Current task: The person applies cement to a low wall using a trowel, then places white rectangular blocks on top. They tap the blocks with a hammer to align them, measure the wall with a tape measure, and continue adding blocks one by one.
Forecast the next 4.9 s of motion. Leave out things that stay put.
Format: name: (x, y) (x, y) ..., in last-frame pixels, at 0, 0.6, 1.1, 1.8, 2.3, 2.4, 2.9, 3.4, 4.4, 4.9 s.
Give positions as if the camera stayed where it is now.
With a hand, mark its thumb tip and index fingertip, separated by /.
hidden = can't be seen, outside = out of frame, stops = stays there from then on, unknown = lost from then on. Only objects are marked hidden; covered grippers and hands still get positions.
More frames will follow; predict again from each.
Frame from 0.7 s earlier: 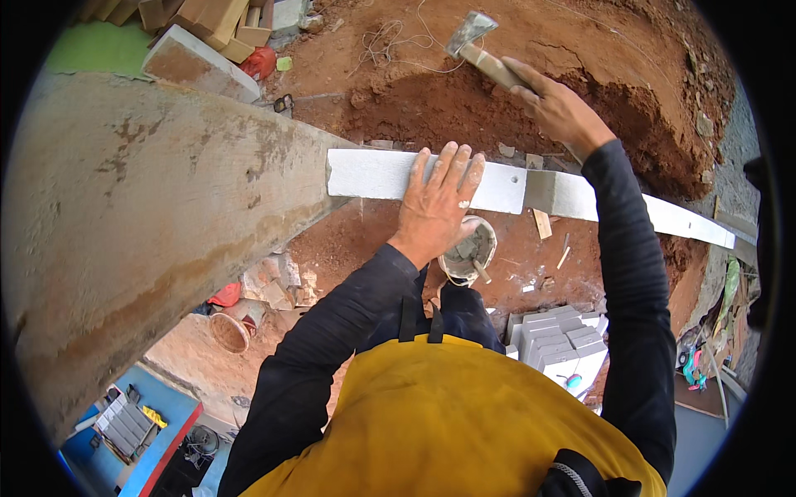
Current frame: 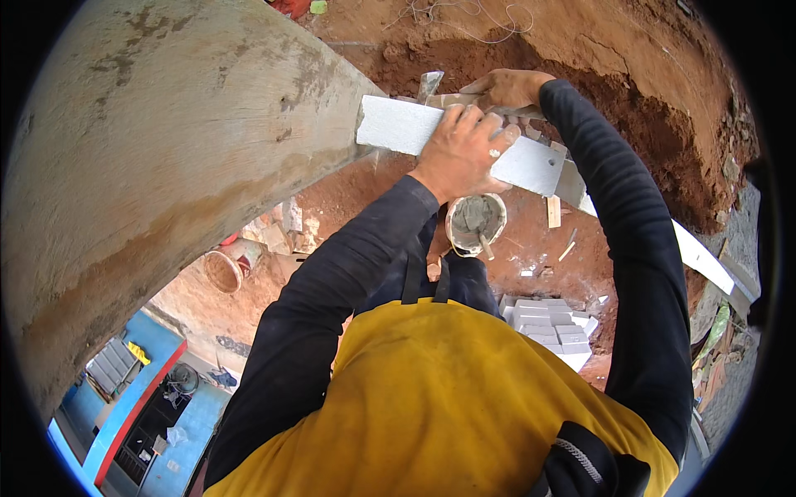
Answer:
wooden-handled hatchet hammer: (458, 99) (569, 78) (518, 203) (515, 216) (519, 227) (518, 229) (547, 254) (513, 271) (537, 212) (640, 245)
left hand: (503, 188)/(513, 132) (456, 167)/(456, 103) (455, 172)/(450, 120) (449, 181)/(449, 124) (451, 176)/(447, 123) (450, 175)/(447, 122) (443, 167)/(455, 110) (458, 164)/(501, 117) (466, 165)/(491, 117) (474, 166)/(508, 116)
right hand: (477, 99)/(463, 86) (574, 152)/(578, 115) (518, 257)/(533, 226) (518, 272)/(534, 238) (520, 273)/(533, 249) (521, 276)/(535, 249) (525, 289)/(541, 271) (523, 254)/(502, 249) (519, 253)/(540, 241) (612, 263)/(615, 260)

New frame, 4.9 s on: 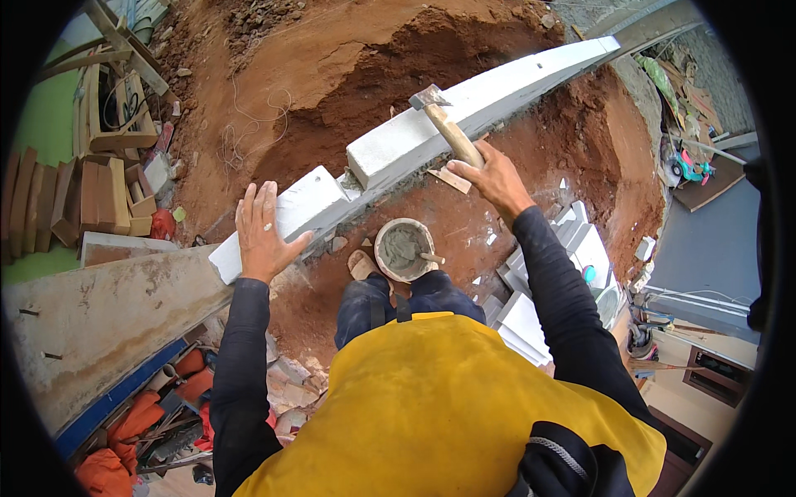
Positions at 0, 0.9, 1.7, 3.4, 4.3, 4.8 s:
wooden-handled hatchet hammer: (451, 130) (483, 101) stops
small white block offcut: hidden hidden (601, 226) (552, 192) (392, 227) (398, 232)
left hand: (301, 231)/(276, 187) (370, 317)/(354, 304) (389, 272)/(384, 274) (569, 231)/(534, 186) (381, 235)/(313, 205) (365, 322)/(376, 320)
right hand: (456, 167)/(468, 160) (481, 245)/(487, 236) (477, 348)/(473, 351) (565, 229)/(543, 201) (397, 222)/(362, 175) (402, 230)/(371, 182)

